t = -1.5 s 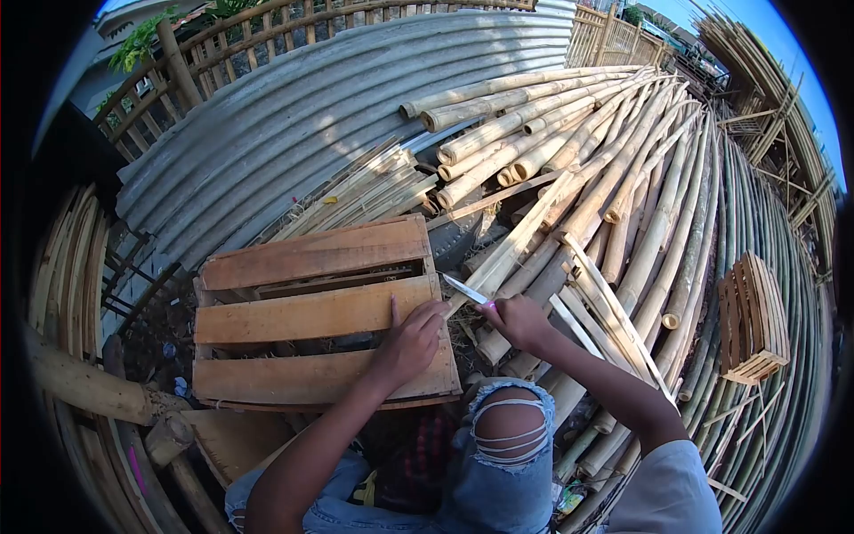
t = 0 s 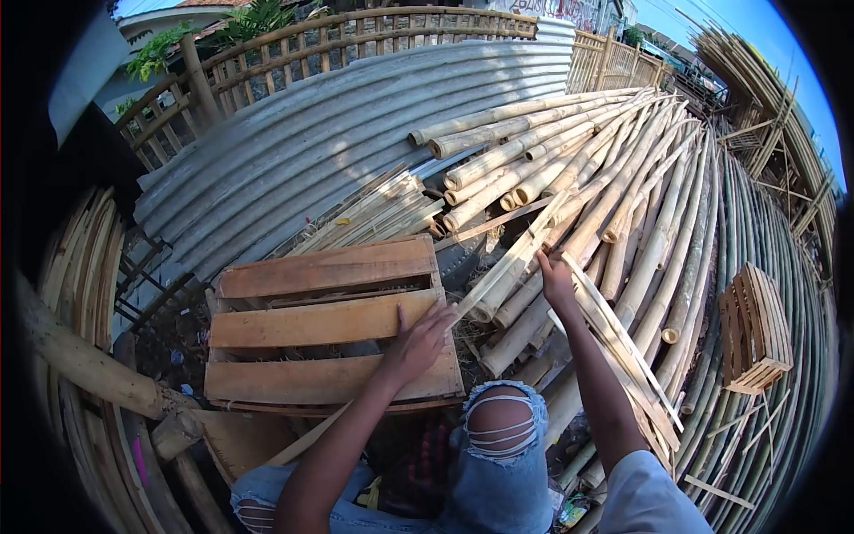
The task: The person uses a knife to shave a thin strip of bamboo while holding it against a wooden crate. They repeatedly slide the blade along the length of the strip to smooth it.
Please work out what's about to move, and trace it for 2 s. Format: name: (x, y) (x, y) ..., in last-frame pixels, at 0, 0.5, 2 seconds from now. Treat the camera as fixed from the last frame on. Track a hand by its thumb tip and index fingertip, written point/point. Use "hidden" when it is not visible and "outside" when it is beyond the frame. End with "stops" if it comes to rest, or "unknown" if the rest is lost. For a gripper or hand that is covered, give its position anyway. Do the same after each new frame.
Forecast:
knife with pink handle: (544, 254) (484, 289) (526, 231)
long thin bamboo strip: (463, 307) (448, 322) (458, 296)
left hand: (441, 335)/(452, 317) (435, 351)/(436, 333) (447, 320)/(453, 305)
right hand: (538, 256)/(542, 269) (488, 304)/(501, 318) (525, 244)/(535, 257)

